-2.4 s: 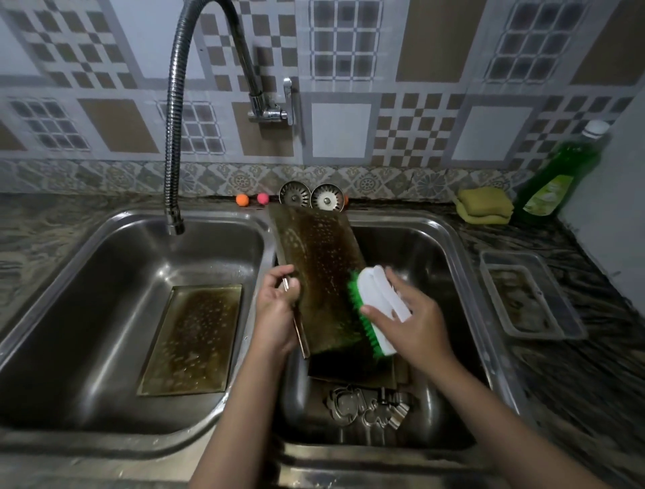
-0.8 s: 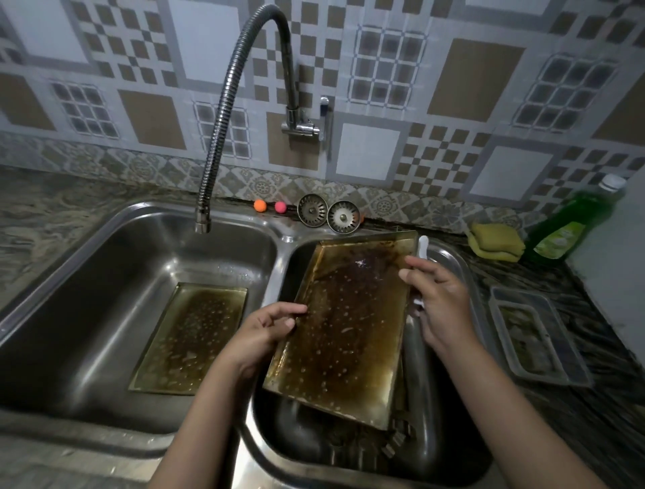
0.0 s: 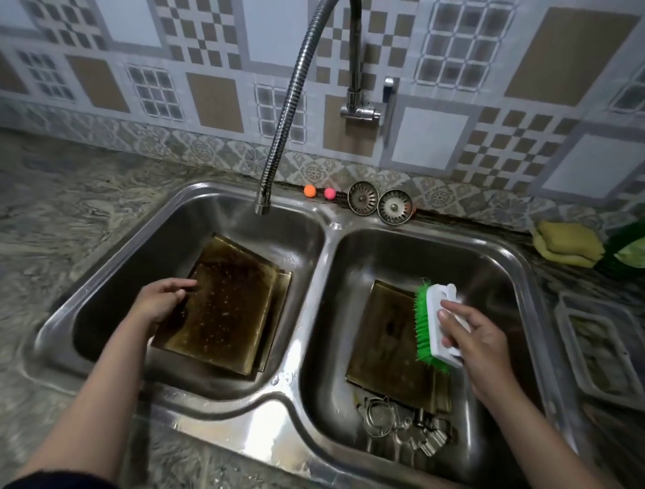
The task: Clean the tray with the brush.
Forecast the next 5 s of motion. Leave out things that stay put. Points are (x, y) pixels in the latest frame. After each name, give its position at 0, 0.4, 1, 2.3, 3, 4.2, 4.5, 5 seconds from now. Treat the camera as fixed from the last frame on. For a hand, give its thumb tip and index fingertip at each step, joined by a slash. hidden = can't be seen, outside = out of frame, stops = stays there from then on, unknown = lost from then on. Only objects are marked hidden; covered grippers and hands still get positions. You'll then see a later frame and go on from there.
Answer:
white brush with green bristles: (437, 325) (455, 333) (509, 338) (473, 299) (460, 332) (515, 339) (490, 351) (457, 305)
stained golden baking tray: (220, 305) (235, 324) stops
stained golden baking tray: (391, 345) (391, 345) (406, 343) (490, 359) (448, 339) (471, 380) (484, 382) (478, 388)
left hand: (182, 293)/(199, 284) (268, 273)/(268, 264) (367, 348)/(369, 340) (420, 334)/(432, 317) (382, 324)/(387, 303) (423, 321)/(432, 316) (439, 291)/(472, 304) (414, 322)/(432, 299)
right hand: (437, 311)/(438, 302) (444, 329)/(470, 303) (496, 335)/(527, 306) (461, 293)/(483, 273) (448, 333)/(465, 301) (485, 360)/(483, 329) (448, 377)/(459, 349) (451, 307)/(484, 267)

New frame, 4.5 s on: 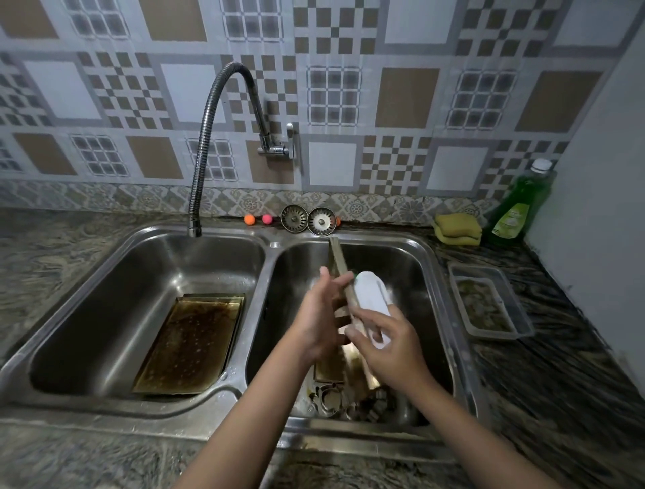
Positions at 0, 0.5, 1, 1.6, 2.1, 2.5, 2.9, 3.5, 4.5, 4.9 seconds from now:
white brush with green bristles: (372, 305) (348, 277) (334, 317) (365, 251) (381, 241) (348, 235) (342, 274) (375, 300) (453, 291) (483, 298)
stained golden baking tray: (353, 318) (349, 321) (322, 284) (319, 313) (328, 309) (288, 310) (211, 304) (176, 330) (179, 335) (179, 335)
stained golden baking tray: (329, 365) (329, 365) (329, 365) (329, 365) (329, 365) (329, 365) (329, 365) (329, 365) (351, 324) (363, 307)
left hand: (329, 267)/(361, 276) (320, 296)/(326, 274) (294, 286)/(293, 271) (329, 310)/(327, 299) (310, 306)/(311, 293) (240, 317)/(250, 299) (156, 317)/(163, 298) (152, 315)/(158, 306) (325, 336)/(325, 329) (333, 310)/(339, 298)
right hand: (348, 332)/(349, 307) (341, 279)/(364, 247) (328, 314)/(347, 280) (326, 271)/(325, 253) (348, 257)/(349, 250) (329, 246)/(332, 239) (335, 258)/(337, 251) (370, 293)/(383, 276) (445, 290)/(462, 266) (473, 299)/(485, 275)

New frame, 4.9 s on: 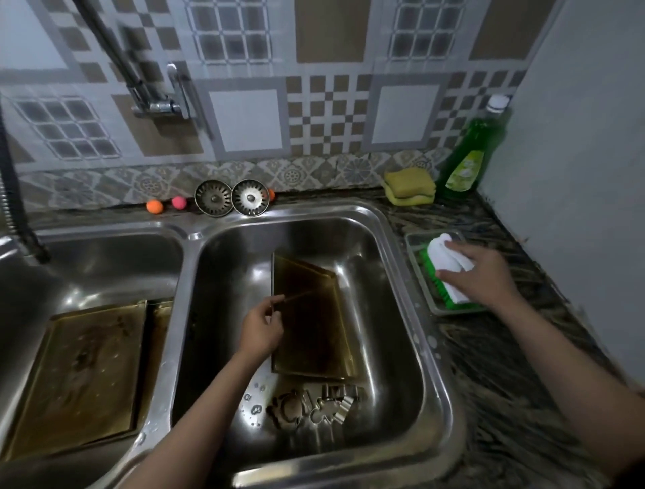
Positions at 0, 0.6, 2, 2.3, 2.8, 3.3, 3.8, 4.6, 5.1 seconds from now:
white brush with green bristles: (445, 270) (316, 282) (350, 264) (333, 286) (323, 298) (312, 249) (318, 279) (334, 236) (296, 231)
stained golden baking tray: (310, 318) (329, 317) (301, 301) (302, 329) (303, 347) (303, 325) (265, 310) (279, 322) (241, 348)
left hand: (278, 311)/(284, 294) (276, 310)/(281, 283) (247, 321)/(256, 310) (283, 289)/(303, 274) (265, 323)/(265, 299) (268, 294)/(258, 274) (239, 287)/(228, 263) (274, 310)/(252, 276) (173, 359)/(184, 328)
right hand: (436, 273)/(446, 243) (309, 280)/(320, 249) (332, 286)/(323, 263) (314, 317)/(301, 296) (314, 294)/(333, 255) (298, 246)/(329, 209) (304, 284)/(321, 243) (302, 257)/(303, 225) (286, 256)/(284, 226)

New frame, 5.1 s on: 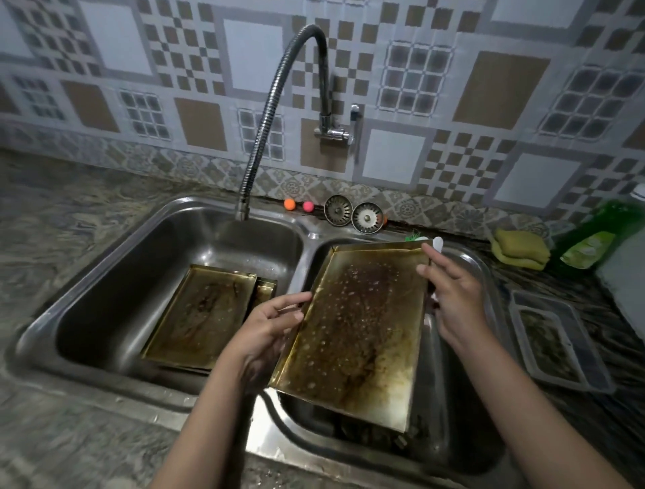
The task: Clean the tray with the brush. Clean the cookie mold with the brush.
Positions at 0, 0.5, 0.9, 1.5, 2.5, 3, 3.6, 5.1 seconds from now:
white brush with green bristles: (431, 250) (404, 294) (423, 334) (441, 356) (543, 329) (539, 329) (537, 306) (410, 362)
stained golden baking tray: (358, 331) (218, 288) (200, 304) (207, 309) stops
metal cookie mold: (353, 414) (353, 414) (353, 414) (355, 413) (400, 338) (400, 348) (403, 338) (389, 343)
left hand: (304, 319)/(313, 300) (164, 298)/(171, 277) (171, 299)/(174, 283) (361, 414)/(364, 369) (414, 354)/(409, 317) (407, 366)/(407, 338) (413, 348)/(406, 319) (398, 354)/(378, 320)
right hand: (416, 268)/(422, 243) (404, 290)/(406, 268) (422, 331)/(426, 306) (425, 356)/(452, 329) (526, 331)/(555, 312) (525, 325)/(550, 311) (522, 296)/(549, 283) (408, 346)/(420, 339)

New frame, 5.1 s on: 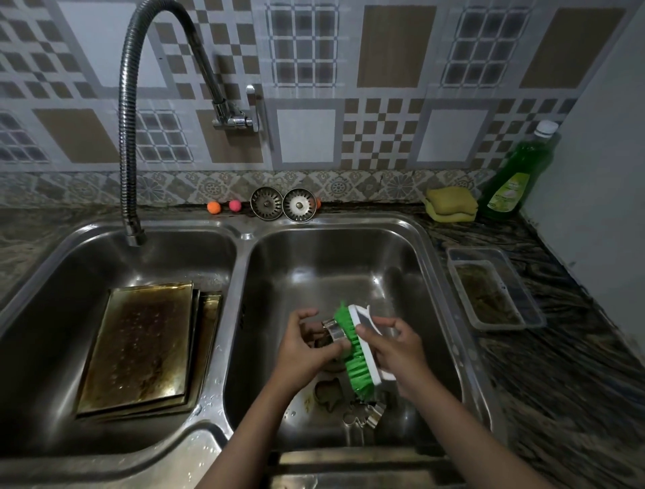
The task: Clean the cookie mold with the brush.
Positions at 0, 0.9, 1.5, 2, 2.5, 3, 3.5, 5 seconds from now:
white brush with green bristles: (361, 348) (361, 340) (361, 367) (373, 366) (417, 354) (507, 273) (489, 279) (366, 349)
metal cookie mold: (333, 338) (332, 348) (167, 400) (169, 421) stops
metal cookie mold: (329, 393) (329, 393) (329, 393) (329, 393) (331, 397) (347, 347) (351, 341) (334, 345)
left hand: (346, 344)/(322, 313) (326, 333)/(338, 327) (176, 419)/(188, 384) (253, 351)/(261, 327) (337, 404)/(351, 372) (361, 363)/(362, 341) (357, 330)/(364, 323) (357, 366)/(337, 322)
right hand: (355, 332)/(368, 321) (351, 332)/(368, 313) (349, 375)/(361, 340) (367, 370)/(378, 338) (407, 355)/(424, 331) (492, 260)/(515, 247) (475, 269)/(495, 258) (356, 339)/(371, 323)

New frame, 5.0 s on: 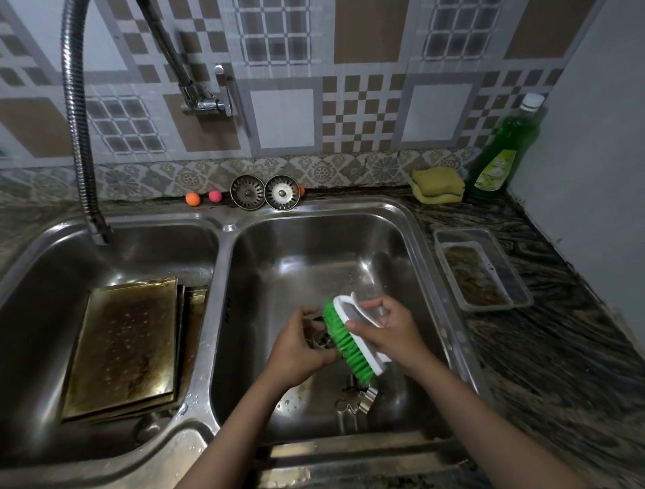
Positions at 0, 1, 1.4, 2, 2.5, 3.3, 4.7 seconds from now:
white brush with green bristles: (354, 338) (358, 335) (339, 339) (355, 324) (369, 344) (415, 343) (477, 258)
metal cookie mold: (321, 335) (324, 337) (315, 347) (178, 335) (150, 375) hidden hidden
metal cookie mold: (358, 386) (358, 386) (358, 386) (358, 386) (358, 386) (361, 366) (379, 317)
left hand: (346, 355)/(324, 311) (325, 338)/(326, 319) (318, 335)/(321, 322) (193, 337)/(187, 316) (168, 363)/(166, 345) (358, 380)/(358, 371) (386, 330)/(389, 293)
right hand: (344, 328)/(358, 311) (347, 324)/(365, 311) (337, 329)/(351, 311) (346, 316)/(362, 300) (358, 334)/(375, 319) (409, 330)/(428, 318) (464, 245)/(483, 236)

